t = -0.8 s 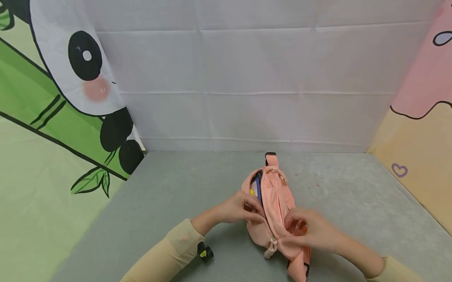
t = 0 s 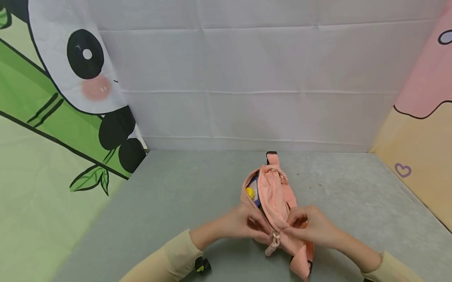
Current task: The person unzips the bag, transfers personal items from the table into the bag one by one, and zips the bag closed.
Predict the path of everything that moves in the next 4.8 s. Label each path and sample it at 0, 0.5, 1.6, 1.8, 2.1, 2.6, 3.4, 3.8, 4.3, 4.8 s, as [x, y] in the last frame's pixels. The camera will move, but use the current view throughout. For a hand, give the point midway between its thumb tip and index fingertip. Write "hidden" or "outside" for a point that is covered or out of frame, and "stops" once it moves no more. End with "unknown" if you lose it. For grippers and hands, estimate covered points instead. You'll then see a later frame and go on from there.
left hand: [263, 235] [271, 233] [264, 226] [261, 222] [252, 210] [241, 181] [246, 172] stops
right hand: [278, 230] [281, 227] [280, 231] [281, 231] [284, 233] [287, 237] [282, 219] [266, 184] [258, 185] [258, 184]

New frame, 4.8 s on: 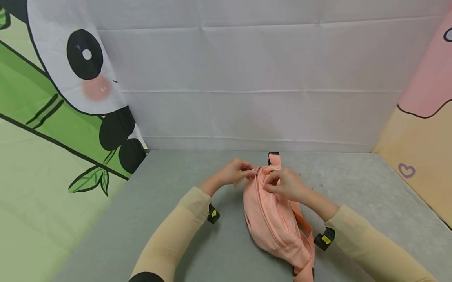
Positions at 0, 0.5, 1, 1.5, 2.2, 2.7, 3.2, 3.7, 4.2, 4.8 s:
pink waist bag: [273, 215] [272, 220] [272, 221] [271, 221] [272, 220] [271, 221] [274, 214] [272, 200] [266, 193] [265, 206]
left hand: [249, 173] [253, 165] [253, 166] [249, 168] [254, 172] [252, 176] [247, 169] [233, 167] [221, 175] [221, 196]
right hand: [258, 187] [256, 195] [257, 196] [255, 197] [277, 228] [273, 240] [282, 231] [299, 203] [297, 181] [291, 192]

